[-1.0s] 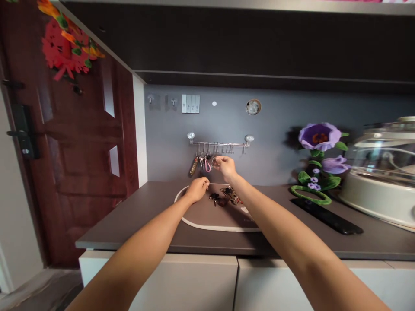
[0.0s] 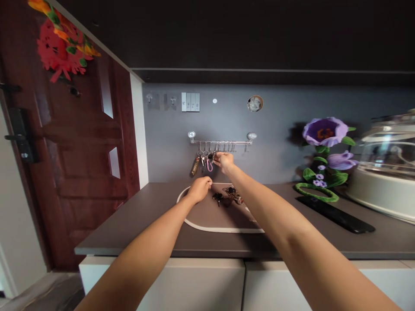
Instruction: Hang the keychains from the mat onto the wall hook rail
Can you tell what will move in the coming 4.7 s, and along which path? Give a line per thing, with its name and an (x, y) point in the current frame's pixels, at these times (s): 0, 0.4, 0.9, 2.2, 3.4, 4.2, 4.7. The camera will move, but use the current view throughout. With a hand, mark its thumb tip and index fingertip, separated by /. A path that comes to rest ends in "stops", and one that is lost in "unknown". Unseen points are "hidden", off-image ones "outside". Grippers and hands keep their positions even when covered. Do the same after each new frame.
black-headed key set: (217, 198) (217, 198) (217, 198) (217, 198) (214, 192) (216, 189) (217, 181)
left hand: (209, 183)/(212, 186) (210, 184)/(212, 187) (212, 188)/(216, 187) (214, 192)/(215, 193) (209, 182)/(211, 185) stops
right hand: (218, 155)/(217, 153) (217, 156)/(217, 155) (219, 158)/(217, 155) (222, 187)/(219, 187) (218, 186)/(215, 184) (217, 182)/(216, 184) (221, 175)/(219, 177)

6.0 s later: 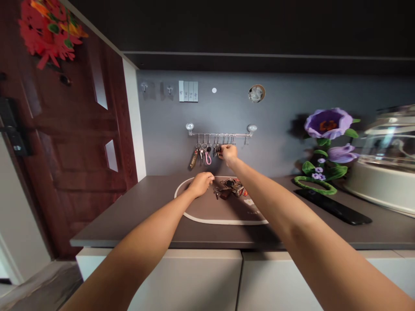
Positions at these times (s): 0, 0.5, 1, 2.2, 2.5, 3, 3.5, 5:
small silver key bunch: hidden hidden (218, 194) (218, 194) (216, 190) (215, 186) (214, 183) (226, 152)
left hand: (213, 178)/(214, 183) (212, 179)/(214, 183) (214, 183)/(216, 182) (210, 188)/(211, 191) (211, 185)/(211, 188) (212, 178)/(212, 180) (212, 174)/(213, 176) (214, 181)/(216, 185)
right hand: (222, 146)/(220, 147) (222, 148)/(220, 148) (225, 159)/(226, 152) (222, 183)/(219, 183) (220, 183)/(218, 184) (216, 182)/(214, 182) (214, 179)/(215, 179) (227, 146)/(228, 146)

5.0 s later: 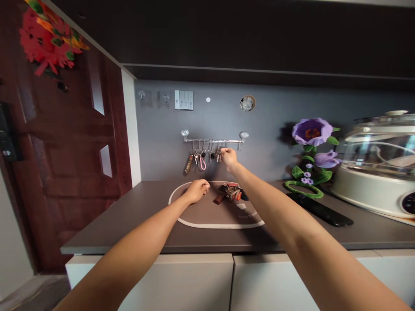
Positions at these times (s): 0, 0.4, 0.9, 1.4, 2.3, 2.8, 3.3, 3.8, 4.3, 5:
keychain with brown leather strap: (220, 196) (220, 196) (220, 196) (220, 196) (224, 198) (220, 196) (216, 184) (216, 181) (218, 180) (220, 179)
left hand: (207, 186)/(209, 189) (208, 186)/(209, 190) (208, 186)/(209, 190) (210, 190)/(209, 192) (230, 196)/(218, 201) (222, 193)/(215, 197) (214, 175)/(213, 177) (210, 167)/(213, 169) (213, 167)/(218, 168) (210, 169)/(213, 171)

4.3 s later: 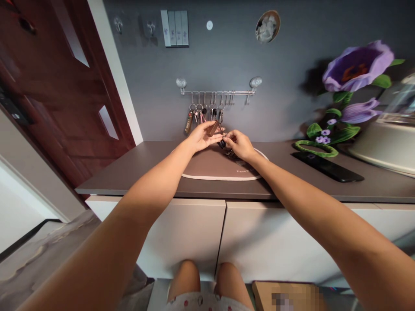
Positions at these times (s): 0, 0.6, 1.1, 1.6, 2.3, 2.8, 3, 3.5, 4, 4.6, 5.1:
keychain with brown leather strap: (219, 136) (222, 135) (228, 133) (231, 134) (229, 115) (225, 115) (225, 115) stops
left hand: (215, 121)/(221, 124) (211, 125)/(215, 128) (219, 137)/(217, 142) (228, 143)/(226, 148) (220, 135)/(220, 142) (220, 136)/(220, 144) (220, 136)/(220, 143) (220, 138)/(220, 144) (224, 143)/(225, 145) (226, 153)/(229, 149) (230, 156)/(229, 157)
right hand: (224, 138)/(226, 140) (230, 131)/(232, 134) (238, 126)/(239, 129) (239, 123)/(240, 127) (236, 105)/(236, 108) (230, 100)/(231, 107) (230, 103)/(230, 109) (233, 111)/(232, 111) (233, 115)/(230, 111) (238, 123)/(235, 117) (245, 136)/(244, 133)

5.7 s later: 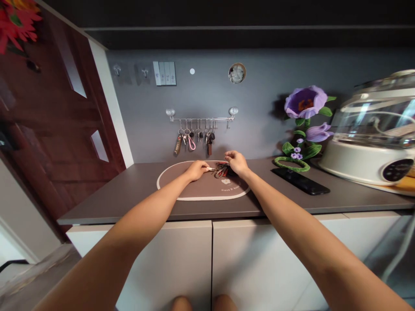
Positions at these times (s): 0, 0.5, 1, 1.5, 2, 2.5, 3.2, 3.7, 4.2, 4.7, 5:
metal key bunch with clasp: (213, 170) (205, 165) (200, 164) (203, 163) (205, 168) (209, 165) (215, 155) (215, 142) (212, 134) stops
left hand: (209, 169)/(211, 170) (199, 160)/(202, 160) (190, 149)/(192, 150) (192, 148)/(191, 146) (194, 146)/(195, 144) (195, 149)/(194, 147) (205, 160)/(205, 160) stops
right hand: (226, 157)/(224, 154) (224, 159)/(221, 156) (219, 162)/(215, 158) (211, 161)/(208, 160) (208, 161)/(206, 162) (212, 156)/(210, 158) (221, 146)/(218, 149) (220, 130)/(219, 134) (218, 121)/(218, 128) stops

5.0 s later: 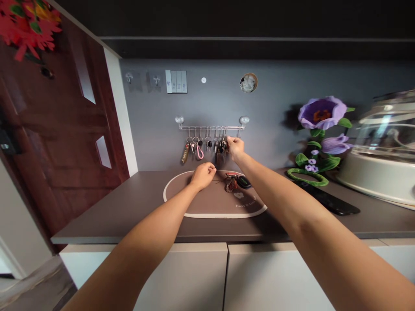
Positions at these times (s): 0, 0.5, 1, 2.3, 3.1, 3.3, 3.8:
left hand: (214, 170)/(216, 170) (215, 172)/(217, 170) (222, 178)/(223, 175) (224, 173)/(221, 178) (215, 156)/(222, 160) stops
right hand: (227, 133)/(228, 140) (226, 143)/(227, 142) (232, 158)/(231, 154) (239, 171)/(234, 168) (236, 167)/(232, 168) stops

